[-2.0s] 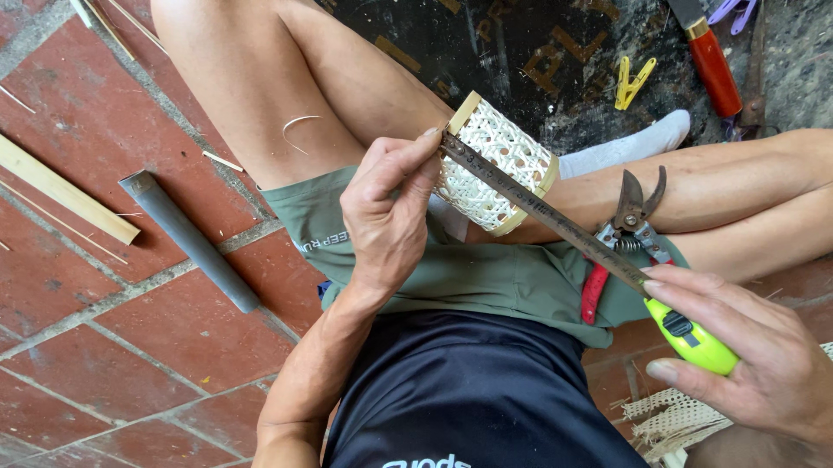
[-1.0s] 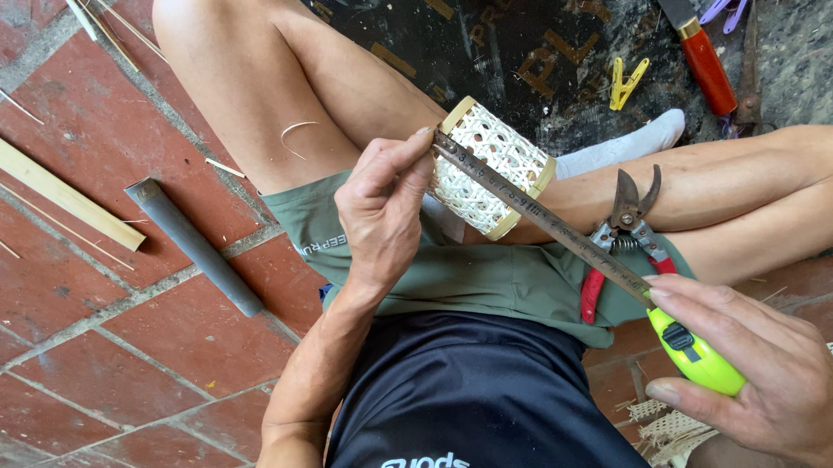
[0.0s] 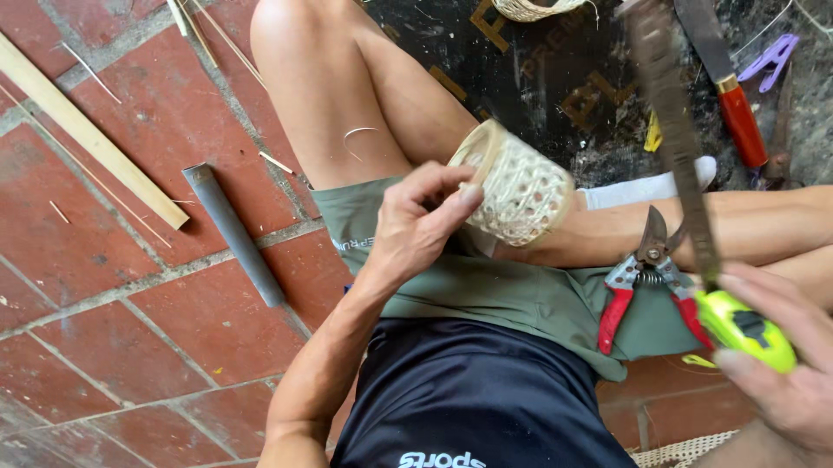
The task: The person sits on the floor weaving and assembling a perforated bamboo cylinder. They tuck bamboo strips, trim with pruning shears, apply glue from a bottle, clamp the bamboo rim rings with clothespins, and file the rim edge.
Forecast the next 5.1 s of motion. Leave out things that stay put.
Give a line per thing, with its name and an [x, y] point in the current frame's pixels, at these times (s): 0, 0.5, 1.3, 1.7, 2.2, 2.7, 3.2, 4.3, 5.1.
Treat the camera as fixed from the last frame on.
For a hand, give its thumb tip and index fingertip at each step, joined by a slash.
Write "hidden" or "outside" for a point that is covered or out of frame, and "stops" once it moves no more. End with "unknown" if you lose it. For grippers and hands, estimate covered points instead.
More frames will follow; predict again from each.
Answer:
woven bamboo cylinder: [512, 185] [497, 213] [509, 209] [517, 215] [515, 222] [519, 226] [520, 228] [518, 230] [588, 175]
neon green tape measure: [745, 330] [698, 337] [730, 362] [737, 373] [757, 414] [761, 431] [759, 436] [756, 434] outside
left hand: [476, 199]/[476, 179] [484, 245]/[482, 216] [475, 227]/[478, 215] [470, 230]/[462, 176] [463, 234]/[456, 186] [468, 237]/[462, 191] [467, 237]/[463, 192] [470, 235]/[465, 192] [584, 224]/[590, 201]
right hand: [708, 351]/[721, 282] [676, 357]/[667, 296] [705, 379]/[697, 309] [707, 398]/[700, 318] [724, 462]/[728, 350] outside/[727, 367] outside/[724, 373] outside/[716, 376] outside

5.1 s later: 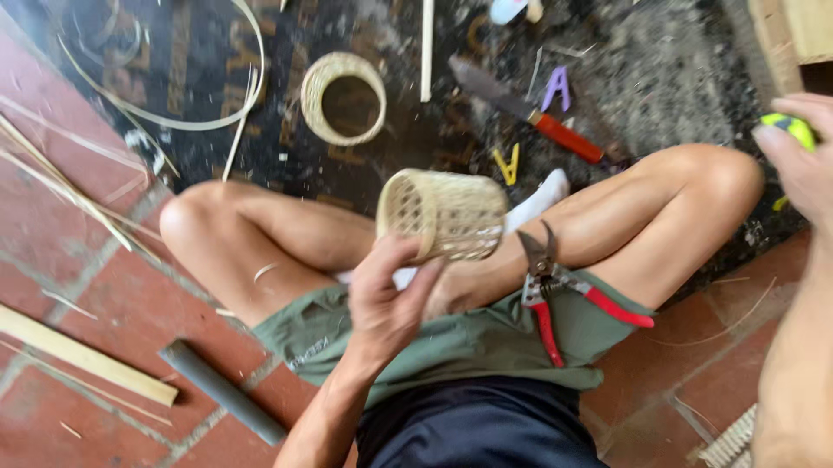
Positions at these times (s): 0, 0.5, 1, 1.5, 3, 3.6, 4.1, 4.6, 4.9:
woven bamboo cylinder: [442, 216] outside outside outside outside [595, 47] [411, 141] [401, 153] [408, 161]
neon green tape measure: [786, 130] [727, 159] [759, 152] stops
left hand: [444, 255]/[434, 238] [681, 40]/[701, 28] [462, 190]/[468, 181] [288, 186]/[276, 178] [314, 177]/[300, 157] [399, 179]/[400, 157] [403, 168]/[403, 152] [395, 187]/[392, 163] [401, 207]/[397, 183]
right hand: [751, 143]/[770, 122] [717, 150]/[768, 127] [764, 136]/[775, 121] [365, 148]/[357, 133] unknown

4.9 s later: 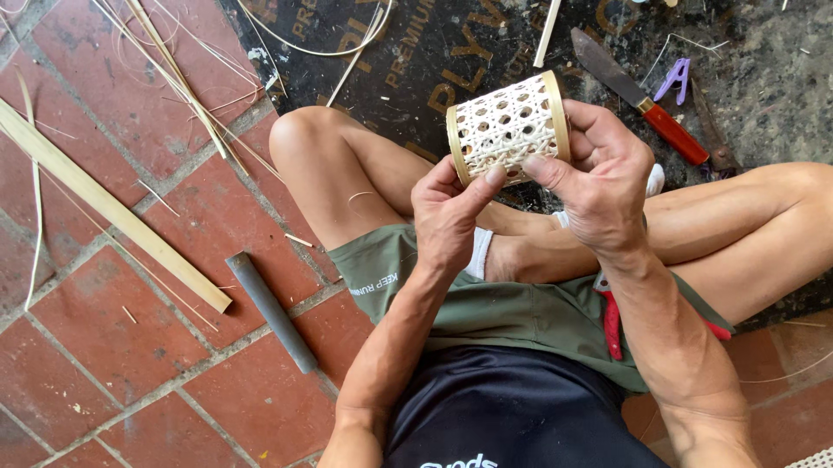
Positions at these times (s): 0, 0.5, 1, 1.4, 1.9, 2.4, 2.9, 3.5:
woven bamboo cylinder: [508, 130] [518, 132] [527, 137] [560, 144] [552, 157] outside outside outside
left hand: [493, 172]/[492, 149] [500, 186]/[499, 158] [545, 203]/[530, 182] [480, 189]/[475, 155] [482, 186]/[484, 159] [454, 177]/[457, 163] [458, 183]/[459, 168] [472, 181]/[470, 169]
right hand: [531, 158]/[547, 103] [537, 174]/[554, 119] [608, 146]/[593, 130] [644, 153]/[622, 166] [635, 151]/[614, 139] outside outside [690, 144]/[693, 132]

